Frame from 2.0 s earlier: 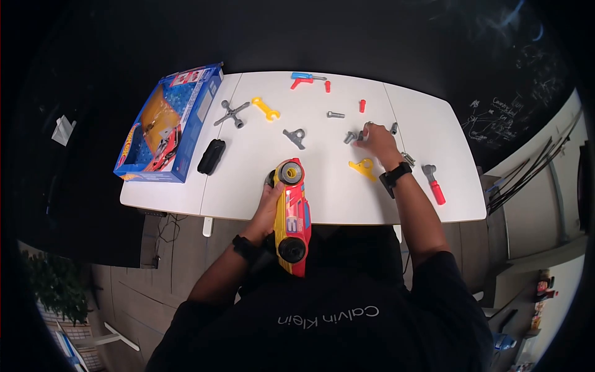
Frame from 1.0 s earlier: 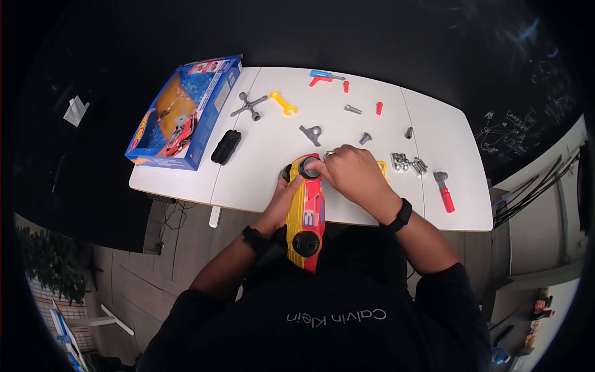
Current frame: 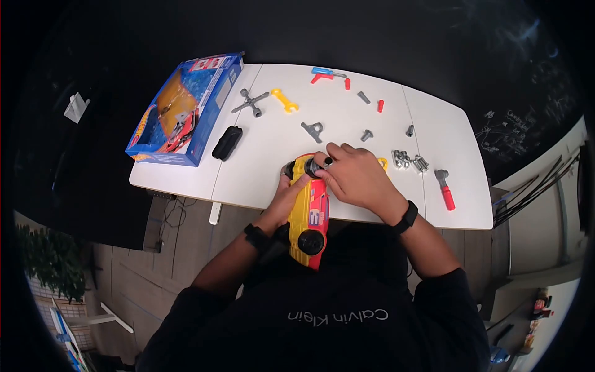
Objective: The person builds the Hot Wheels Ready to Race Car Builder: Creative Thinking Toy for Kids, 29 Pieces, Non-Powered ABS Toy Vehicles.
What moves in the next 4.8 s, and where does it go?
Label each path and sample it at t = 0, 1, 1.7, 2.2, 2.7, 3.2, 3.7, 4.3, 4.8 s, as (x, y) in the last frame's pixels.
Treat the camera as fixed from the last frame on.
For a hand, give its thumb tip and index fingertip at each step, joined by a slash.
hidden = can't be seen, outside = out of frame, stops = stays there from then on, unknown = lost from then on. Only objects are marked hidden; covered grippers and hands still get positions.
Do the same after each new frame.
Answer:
red and yellow toy car: (308, 211) (301, 193) (284, 196) (288, 213) (288, 231) (293, 233) (289, 244) (272, 230) (272, 212)
gray toy bolt: (313, 166) (346, 261) stops
yellow plastic bracket: (382, 163) (382, 163) (378, 173) (359, 209) (336, 221) (344, 217) (333, 229) (283, 181) (283, 181)
gray toy bolt: (410, 130) (410, 130) (410, 130) (410, 130) (410, 130) (410, 130) (410, 130) (410, 130) (411, 111)
left hand: (306, 171)/(302, 162) (298, 174)/(297, 166) (301, 169)/(291, 176) (318, 176)/(301, 192) (334, 222)/(313, 214) (335, 227)/(313, 217) (323, 234)/(312, 227) (283, 208)/(279, 206) (276, 185)/(279, 187)
right hand: (323, 167)/(326, 156) (317, 250)/(323, 206) (379, 171)/(380, 167) (377, 195)/(367, 199) (348, 223)/(339, 221) (352, 243)/(340, 219) (346, 259)/(330, 232) (415, 114)/(415, 105) (408, 118)/(410, 118)

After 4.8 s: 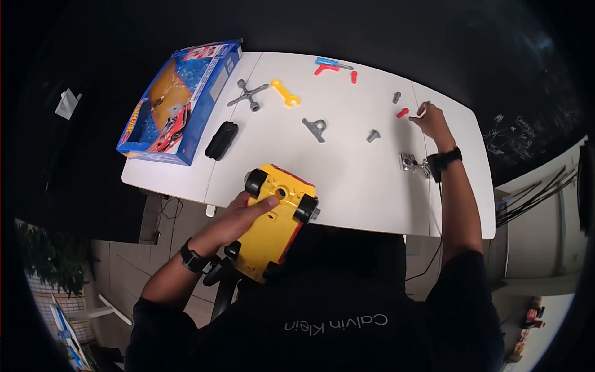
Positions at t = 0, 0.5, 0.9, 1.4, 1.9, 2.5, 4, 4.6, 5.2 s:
red and yellow toy car: (268, 222) (266, 234) (271, 229) (286, 209) (313, 208) (326, 217) (329, 213) (354, 201) (378, 200)
short gray toy bolt: (374, 136) (374, 136) (372, 144) (365, 142) (349, 187) (344, 186) (344, 181) (375, 191) hidden
gray toy bolt: (421, 112) (397, 114) (391, 125) (381, 141) (409, 114) stops
left hand: (273, 195)/(277, 194) (268, 204)/(274, 202) (276, 196)/(282, 196) (289, 178)/(293, 176) (324, 180)/(317, 173) (334, 186)/(329, 178) (329, 187)/(322, 174) (363, 222)/(330, 170) (362, 214)/(355, 183)
right hand: (418, 119)/(420, 118) (391, 129)/(394, 119) (377, 141)/(372, 132) (363, 150)/(365, 141) (350, 200)/(355, 185) (358, 205)/(350, 191) (349, 189)/(343, 171) (355, 197)/(374, 180) (387, 206)/(411, 189)

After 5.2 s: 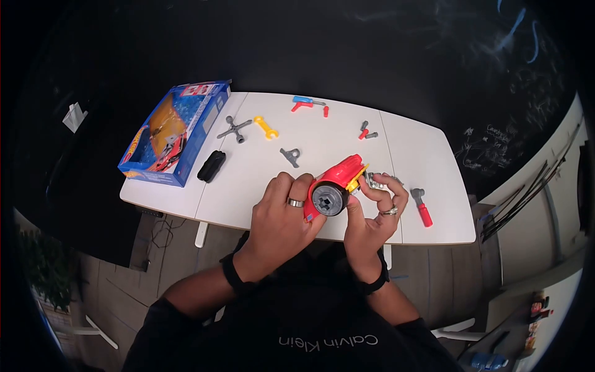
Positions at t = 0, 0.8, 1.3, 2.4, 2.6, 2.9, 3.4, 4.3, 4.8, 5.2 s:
red and yellow toy car: (330, 191) (325, 177) (317, 199) (299, 199) (299, 199) (319, 199) (304, 196) (294, 197) stops
gray toy bolt: (372, 135) (372, 135) (372, 135) (372, 135) (372, 135) (372, 135) (372, 135) (331, 188) (328, 190) (333, 195)
chrome toy engine: (376, 180) (376, 180) (376, 180) (330, 197) (330, 198) (325, 201) stops
left hand: (321, 206)/(309, 176) (303, 202)/(284, 144) (277, 178)/(276, 183) (269, 180)/(264, 182) (269, 184)/(255, 179) (307, 194)/(299, 176) (331, 215)/(333, 184) (317, 211)/(317, 199) stops
right hand: (338, 195)/(356, 180) (344, 200)/(357, 165) (329, 209)/(329, 186) (339, 210)/(334, 186) (335, 211)/(332, 186) (381, 187)/(389, 176) (379, 140)/(377, 127) (336, 189)/(328, 182) (319, 187)/(327, 184) (326, 194)/(332, 188)

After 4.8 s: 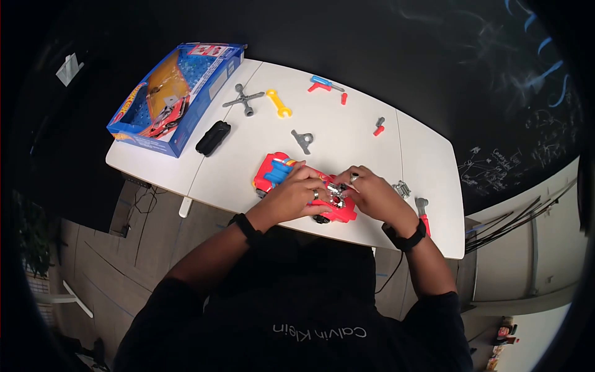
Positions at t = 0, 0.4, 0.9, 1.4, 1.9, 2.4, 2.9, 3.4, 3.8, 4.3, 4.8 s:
red and yellow toy car: (304, 189) (304, 189) (305, 189) (309, 193) stops
gray toy bolt: (380, 122) (380, 122) (380, 122) (380, 122) (380, 122) (380, 122) (380, 122) (380, 122) (380, 121) (355, 165) (344, 196)
red toy drill bit: (378, 131) (378, 131) (378, 131) (378, 131) (378, 131) (378, 131) (378, 131) (378, 131) (377, 134) (387, 142) (387, 142)
left hand: (325, 209)/(327, 198) (326, 211)/(327, 198) (324, 212)/(326, 199) (326, 217)/(328, 204) (327, 215)/(327, 204) (328, 217)/(330, 201) (326, 216)/(329, 201) (329, 219)/(332, 203) (328, 220)/(329, 204) (330, 213)/(329, 185) (329, 213)/(327, 189)
right hand: (337, 185)/(344, 183) (340, 192)/(347, 187) (344, 189)/(344, 187) (352, 201)/(346, 198) (340, 198)/(342, 195) (339, 203)/(346, 194) (340, 201)/(343, 192) (390, 123)/(397, 123) (377, 113)/(381, 112) (364, 165)/(357, 157) (348, 208)/(343, 198)

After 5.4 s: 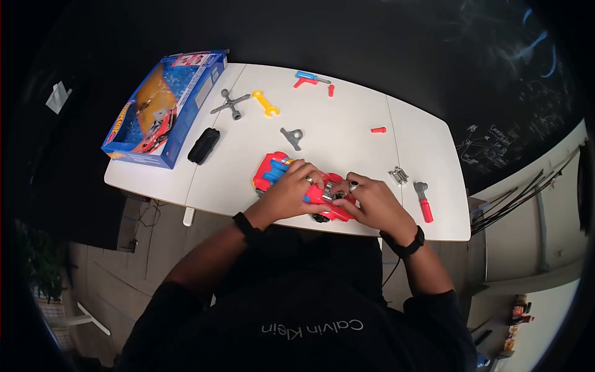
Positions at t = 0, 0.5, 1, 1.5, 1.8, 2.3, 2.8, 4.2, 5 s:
red and yellow toy car: (305, 188) (307, 191) (312, 196) (314, 197) (313, 198) (312, 197) (313, 196) stops
left hand: (324, 206)/(318, 184) (326, 207)/(319, 184) (329, 210)/(321, 186) (331, 207)/(322, 188) (331, 208)/(322, 189) (332, 208)/(323, 189) (333, 209)/(323, 188) (334, 208)/(332, 188) (334, 208)/(333, 188)
right hand: (333, 203)/(346, 197) (348, 187)/(346, 183) (352, 198)/(349, 194) (351, 200)/(351, 195) (352, 201)/(348, 193) (345, 203)/(347, 194) (335, 205)/(347, 191) (338, 199)/(340, 188) (340, 195)/(344, 194)

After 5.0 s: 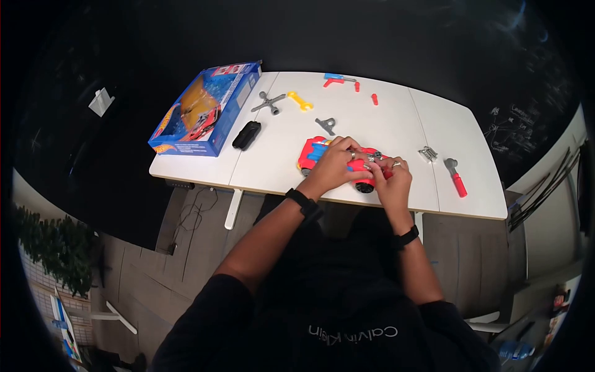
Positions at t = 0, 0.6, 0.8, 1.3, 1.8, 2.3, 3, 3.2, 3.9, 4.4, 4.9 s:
red and yellow toy car: (345, 164) (346, 163) (347, 163) (350, 163) (351, 162) (350, 163) (350, 163) (350, 163) (350, 163) (350, 163) (358, 163)
right hand: (373, 162)/(377, 161) (372, 157)/(376, 160) (379, 160)/(380, 157) (388, 159)/(388, 153) (388, 160)/(388, 152) (388, 159)/(388, 153) (388, 160)/(388, 152) (388, 160)/(388, 152) (389, 160)/(388, 153) (389, 160)/(388, 153) (403, 157)/(400, 150)

